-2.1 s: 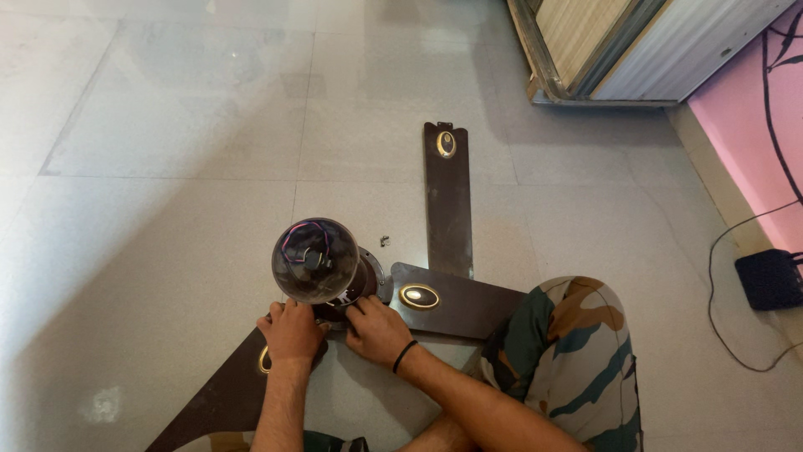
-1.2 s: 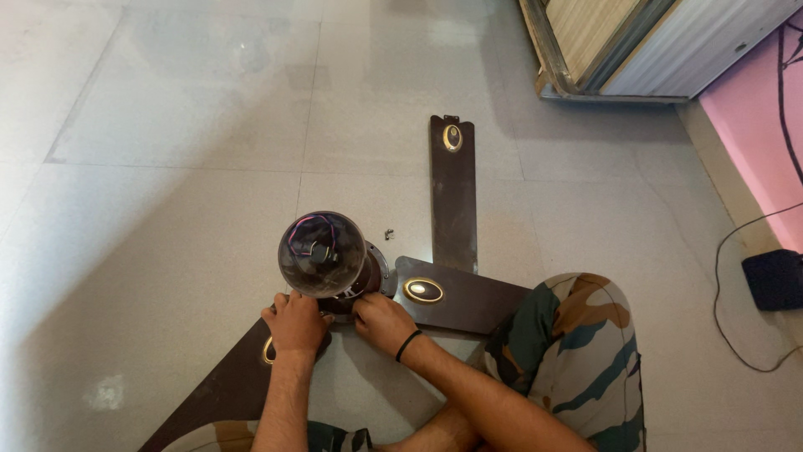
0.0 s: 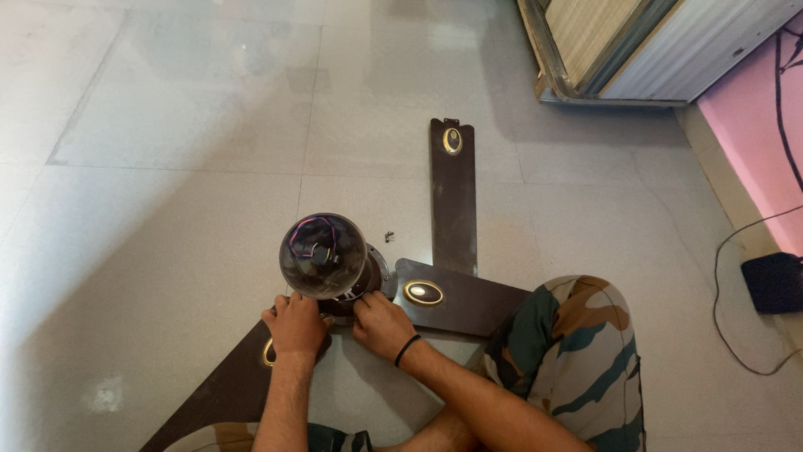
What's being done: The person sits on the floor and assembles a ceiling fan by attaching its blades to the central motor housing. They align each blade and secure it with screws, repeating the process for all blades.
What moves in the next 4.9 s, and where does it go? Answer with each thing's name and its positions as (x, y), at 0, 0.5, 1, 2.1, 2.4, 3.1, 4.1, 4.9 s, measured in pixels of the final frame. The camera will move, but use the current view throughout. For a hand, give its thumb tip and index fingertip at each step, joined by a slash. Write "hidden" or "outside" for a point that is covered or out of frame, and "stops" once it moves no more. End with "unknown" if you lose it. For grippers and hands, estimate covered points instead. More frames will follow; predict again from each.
dark brown ceiling fan motor with rod and canopy: (343, 274) (341, 274) (338, 276) (328, 269) (315, 264) (312, 267) stops
brown fan blade with gold oval: (464, 303) (464, 303) (464, 303) (464, 303) (458, 305) (448, 304) (442, 309) (443, 309)
left hand: (329, 324)/(311, 299) (329, 324)/(310, 298) (328, 324)/(309, 301) (330, 330)/(311, 302) (337, 327)/(323, 316) (339, 316)/(330, 315) stops
right hand: (359, 319)/(361, 314) (356, 319)/(361, 312) (357, 323)/(362, 314) (382, 344)/(377, 321) (423, 338)/(419, 310) (408, 332)/(405, 273) (391, 335)/(387, 272) (390, 337)/(386, 273)

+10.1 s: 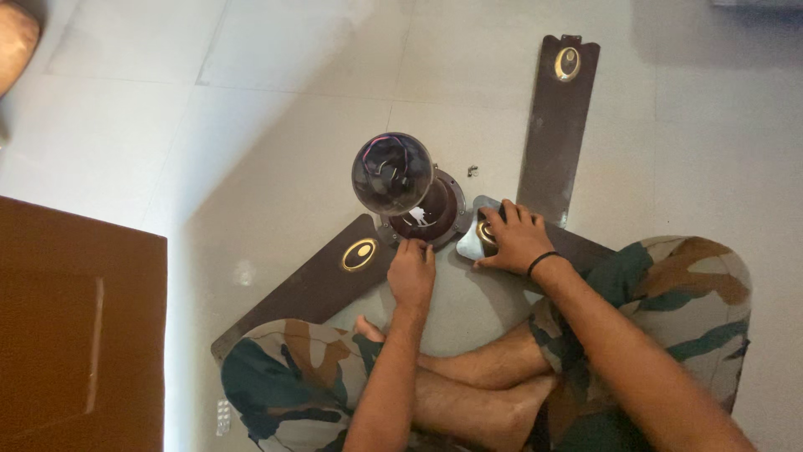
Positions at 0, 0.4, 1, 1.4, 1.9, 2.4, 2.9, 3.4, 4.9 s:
right hand: (476, 272)/(484, 210) (478, 272)/(483, 210) (479, 271)/(485, 209) (478, 271)/(484, 208) (477, 269)/(484, 208) (478, 272)/(484, 208) (477, 272)/(483, 210) (477, 271)/(482, 209) (456, 231)/(462, 224)

